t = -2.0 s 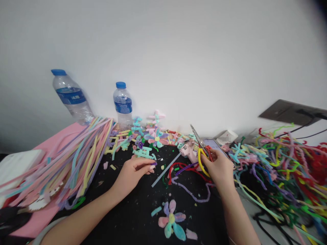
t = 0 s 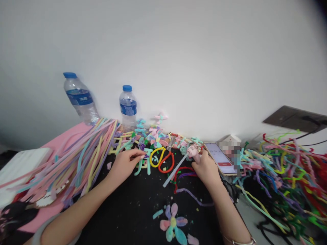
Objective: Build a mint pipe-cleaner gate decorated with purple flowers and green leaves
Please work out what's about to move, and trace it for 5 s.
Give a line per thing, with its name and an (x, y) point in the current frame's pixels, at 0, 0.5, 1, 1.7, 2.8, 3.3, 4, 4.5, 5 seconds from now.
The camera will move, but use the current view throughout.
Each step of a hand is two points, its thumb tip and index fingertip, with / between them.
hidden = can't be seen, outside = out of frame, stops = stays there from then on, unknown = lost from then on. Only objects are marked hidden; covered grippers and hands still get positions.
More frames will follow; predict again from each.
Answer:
pink hot glue gun: (194, 153) (209, 141) (201, 151) (187, 168) (187, 169) (187, 169) (183, 157) stops
mint pipe-cleaner gate with purple flower: (145, 161) (143, 157) (151, 165) (158, 181) (158, 182) (158, 180) (154, 168) (157, 182) (158, 177)
small purple pipe-cleaner coil: (146, 156) (143, 149) (150, 155) (161, 169) (161, 170) (160, 170) (153, 159) (159, 169) (178, 160)
left hand: (145, 155)/(146, 156) (141, 150)/(142, 149) (147, 155)/(148, 154) (153, 169)/(158, 173) (154, 169)/(158, 174) (153, 168)/(158, 173) (148, 159)/(150, 159) (155, 170)/(154, 168) (155, 170)/(149, 164)
right hand: (197, 162)/(199, 154) (207, 155)/(207, 145) unknown

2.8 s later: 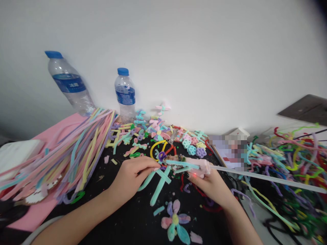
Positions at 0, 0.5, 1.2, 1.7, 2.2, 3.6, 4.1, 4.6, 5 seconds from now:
pink hot glue gun: (193, 167) (193, 167) (187, 151) (191, 151) stops
mint pipe-cleaner gate with purple flower: (160, 179) (159, 178) (155, 164) (158, 179) (159, 173) (163, 185) stops
small purple pipe-cleaner coil: (162, 167) (162, 166) (154, 154) (161, 165) (183, 156) (168, 166) stops
left hand: (155, 166)/(160, 171) (154, 164)/(159, 169) (148, 154)/(151, 154) (156, 166)/(156, 163) (156, 166)/(150, 159) (162, 176)/(162, 165) stops
right hand: (187, 172)/(182, 170) (187, 172)/(183, 171) (196, 158)/(196, 145) (164, 168)/(161, 169) (185, 160)/(181, 153) (174, 165)/(174, 169) (175, 165)/(174, 170) (177, 164)/(173, 166) (173, 165)/(170, 169)

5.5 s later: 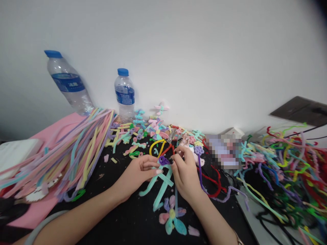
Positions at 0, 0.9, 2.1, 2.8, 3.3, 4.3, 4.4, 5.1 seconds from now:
mint pipe-cleaner gate with purple flower: (162, 181) (161, 182) (159, 181) (157, 182) (153, 183) stops
small purple pipe-cleaner coil: (167, 162) (162, 163) (161, 161) (161, 161) (157, 164) stops
pastel pipe-cleaner flower cluster: hidden hidden hidden hidden (139, 133) (139, 133) (138, 136) (129, 124)
left hand: (162, 170)/(159, 163) (161, 165)/(160, 164) (161, 165)/(157, 159) (161, 165)/(158, 158) (135, 140)/(137, 133) (136, 137)/(132, 134) (135, 136)/(132, 130) (122, 127)/(120, 123)
right hand: (174, 161)/(170, 163) (169, 161)/(167, 163) (167, 161)/(164, 163) (168, 162)/(164, 163) (168, 165)/(165, 165) (173, 163)/(168, 162) stops

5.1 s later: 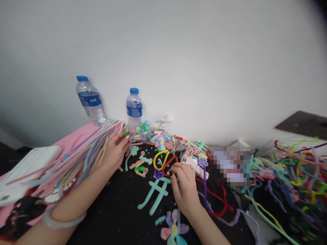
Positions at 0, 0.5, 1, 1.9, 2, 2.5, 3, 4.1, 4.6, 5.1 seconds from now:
pastel pipe-cleaner ornament with green leaves: (141, 165) (139, 164) (154, 155) (170, 166) (170, 166) (169, 166) (169, 166) (168, 167) (174, 160) (161, 172)
pastel pipe-cleaner flower cluster: (137, 135) (136, 135) (137, 136) (160, 146) (162, 145) (162, 143) (163, 144) (163, 144) (157, 143) (161, 146)
short mint pipe cleaner: (127, 162) (127, 162) (127, 162) (127, 162) (127, 162) (128, 163) (129, 163) (122, 196) stops
left hand: (130, 137)/(128, 134) (130, 138)/(128, 134) (131, 138)/(130, 134) (155, 149)/(155, 145) (156, 148)/(157, 143) (154, 145)/(154, 142) (131, 158)/(125, 160) (161, 149)/(156, 153) (152, 145)/(148, 149) (157, 149)/(157, 149)
right hand: (174, 174)/(170, 173) (143, 175)/(147, 170) (161, 163)/(157, 162) (180, 173)/(176, 171) (180, 173)/(175, 169) (179, 173)/(173, 167) (183, 174)/(177, 169) (177, 175)/(174, 169) (184, 170)/(182, 171) (175, 180)/(169, 183)

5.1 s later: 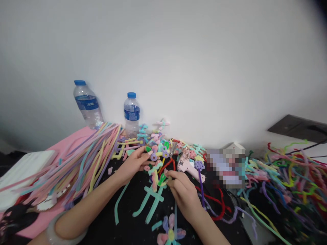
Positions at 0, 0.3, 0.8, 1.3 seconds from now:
pastel pipe-cleaner ornament with green leaves: (157, 176) (160, 170) (158, 169) (161, 168)
right hand: (171, 184)/(165, 187) (171, 180)/(166, 182) (167, 179)/(163, 178) (170, 171)/(170, 172)

